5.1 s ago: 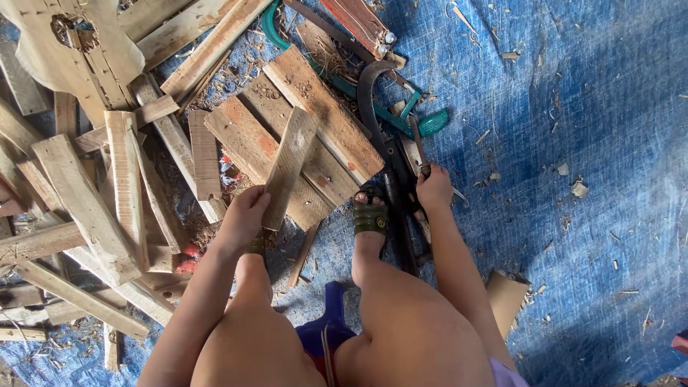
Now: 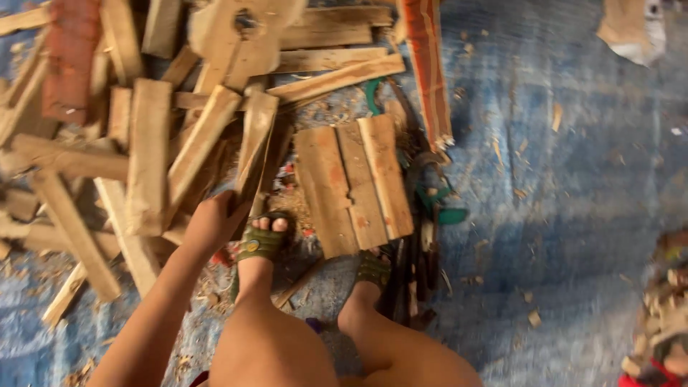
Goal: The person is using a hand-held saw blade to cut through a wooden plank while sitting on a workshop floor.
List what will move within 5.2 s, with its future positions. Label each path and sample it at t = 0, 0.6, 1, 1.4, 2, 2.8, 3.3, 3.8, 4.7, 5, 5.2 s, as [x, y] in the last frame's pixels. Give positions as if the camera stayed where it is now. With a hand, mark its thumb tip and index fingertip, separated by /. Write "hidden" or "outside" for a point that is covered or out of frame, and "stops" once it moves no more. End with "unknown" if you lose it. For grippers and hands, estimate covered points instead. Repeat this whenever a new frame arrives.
pointed wooden stick: [247, 185] [373, 217] [379, 211] [391, 207] [389, 199] [385, 194] [364, 174] [357, 174] [369, 162] [356, 157] [361, 154]
long hooked machete: [409, 220] [444, 221] [431, 218] [467, 240] [414, 217] [408, 217] [408, 196] [389, 202] [390, 193] [392, 187] [400, 188]
left hand: [252, 208]/[237, 209] [351, 241]/[355, 213] [363, 227]/[364, 194] [385, 216]/[378, 199] [381, 210]/[368, 197] [380, 205]/[367, 193] [358, 183]/[339, 170] [353, 181]/[330, 170] [374, 186]/[356, 152] [365, 138]/[331, 135] [369, 129]/[338, 132]
right hand: [436, 348]/[434, 365] [408, 258]/[422, 260] [401, 256]/[410, 260] [428, 279]/[402, 284] [400, 258]/[392, 277] [393, 260]/[386, 278] [390, 227]/[383, 248] [382, 229]/[376, 251] [381, 226]/[372, 249] [385, 231]/[377, 256] [390, 229]/[381, 255]

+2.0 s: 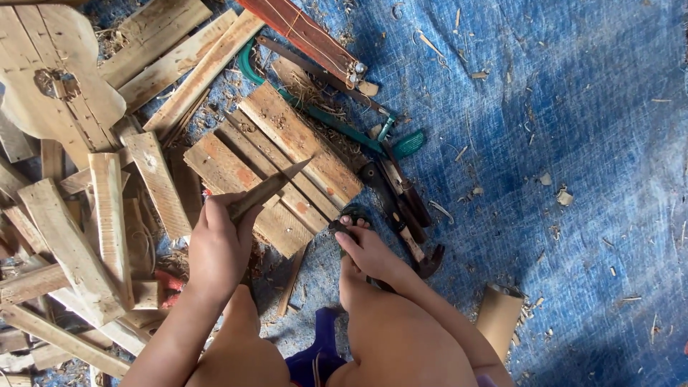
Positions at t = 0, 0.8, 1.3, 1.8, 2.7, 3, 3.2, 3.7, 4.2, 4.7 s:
pointed wooden stick: [263, 190] [251, 190] [221, 178] [205, 186] [189, 174] [202, 166] [201, 162] [221, 165] [203, 168] [207, 163]
long hooked machete: [301, 193] [299, 196] [287, 173] [267, 192] [265, 181] [246, 181] [255, 177] [267, 184] [252, 185] [255, 178]
left hand: [262, 206]/[234, 201] [252, 203]/[225, 201] [219, 191]/[186, 192] [204, 196]/[168, 200] [204, 198]/[173, 169] [188, 145]/[161, 158] [180, 135]/[161, 153] [202, 140]/[186, 157] [178, 141]/[166, 162] [183, 138]/[173, 161]
right hand: [340, 230]/[344, 251] [336, 234]/[340, 254] [312, 205]/[320, 228] [302, 213]/[312, 235] [302, 209]/[309, 235] [296, 217]/[305, 244] [301, 212]/[309, 241] [305, 212]/[316, 241] stops

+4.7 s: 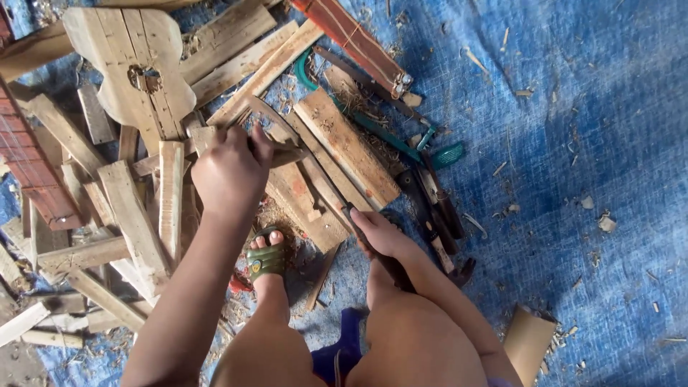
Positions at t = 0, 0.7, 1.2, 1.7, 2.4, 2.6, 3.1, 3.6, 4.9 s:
left hand: [259, 132]/[246, 152] [248, 142]/[237, 158] [253, 147]/[243, 163] [253, 148]/[243, 158] [273, 157]/[246, 166] [273, 152]/[244, 161] [269, 137]/[242, 148] [270, 138]/[247, 151] [262, 141]/[244, 155]

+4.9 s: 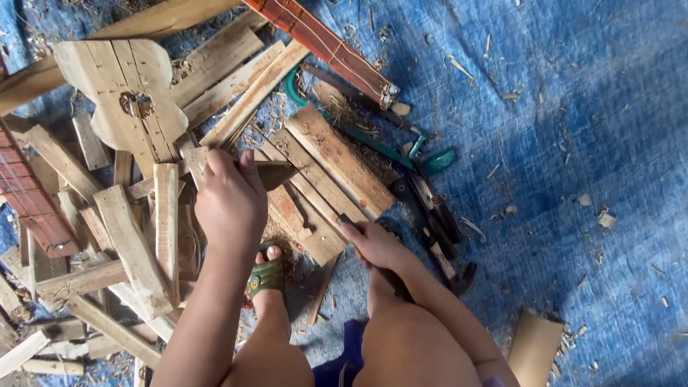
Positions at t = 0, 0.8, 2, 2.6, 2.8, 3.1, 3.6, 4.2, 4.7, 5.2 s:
pointed wooden stick: [271, 174] [274, 184] [264, 183] [266, 182] [266, 178] [266, 182] [265, 183] [264, 185] [252, 192] [266, 192]
left hand: [248, 151]/[233, 167] [271, 184]/[250, 195] [248, 178]/[235, 190] [250, 173]/[231, 187] [250, 173]/[232, 187] [251, 172]/[232, 187] [253, 173]/[236, 190] [255, 173]/[238, 191] [260, 180]/[243, 199] [277, 190]/[260, 205]

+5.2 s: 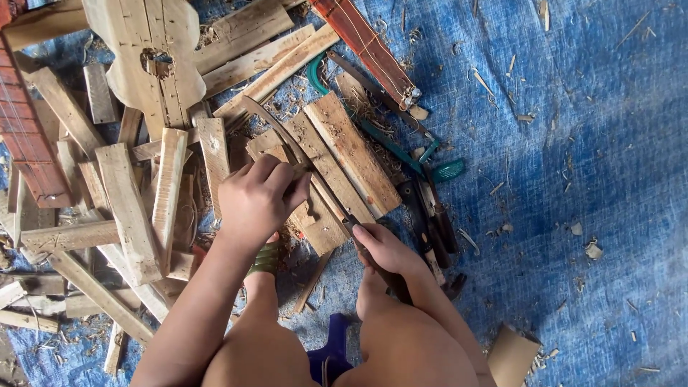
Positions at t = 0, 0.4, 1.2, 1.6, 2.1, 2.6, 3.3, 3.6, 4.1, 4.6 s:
pointed wooden stick: [295, 172] [284, 168] [286, 167] [283, 168] [293, 168] [296, 169] [285, 153] [283, 153] [286, 150] [293, 167]
long hooked machete: [318, 181] [322, 178] [312, 187] [310, 196] [320, 189] [321, 185] stops
left hand: [305, 171]/[286, 183] [298, 162]/[268, 170] [283, 173]/[286, 126] [293, 179]/[253, 124] [303, 177]/[280, 137] [312, 166]/[280, 132] [304, 152]/[277, 81] [284, 143]/[255, 118] [283, 130]/[258, 126] [296, 155]/[274, 145]
right hand: [352, 225]/[355, 251] [353, 218]/[354, 248] [351, 228]/[355, 252] [347, 236]/[360, 254] [353, 234]/[363, 256] [351, 226]/[359, 246] [394, 233]/[354, 245] [355, 225]/[353, 241] stops

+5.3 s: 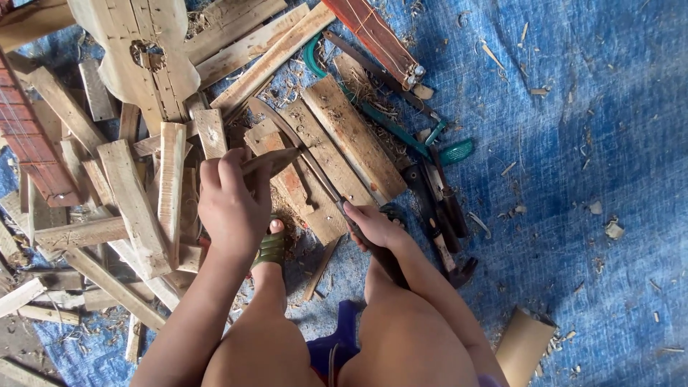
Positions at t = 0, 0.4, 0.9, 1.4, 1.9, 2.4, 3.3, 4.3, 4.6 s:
pointed wooden stick: [267, 163] [257, 171] [259, 173] [258, 167] [257, 163] [253, 167] [256, 170] [254, 182] [259, 179]
long hooked machete: [314, 164] [296, 173] [307, 168] [311, 166] [292, 170] [301, 168] [281, 182] [288, 178] [293, 174]
left hand: [267, 165]/[239, 152] [254, 184]/[228, 175] [261, 183]/[236, 166] [261, 192]/[233, 145] [257, 180]/[228, 175] [250, 175]/[225, 189] [247, 183]/[220, 200] [244, 190]/[220, 212] [247, 194]/[217, 211]
right hand: [343, 204]/[351, 230] [337, 207]/[347, 231] [345, 205]/[349, 226] [346, 204]/[350, 225] [336, 211]/[344, 233] [340, 205]/[346, 230] [337, 224]/[347, 235] [337, 216]/[341, 230] [336, 222]/[349, 232]

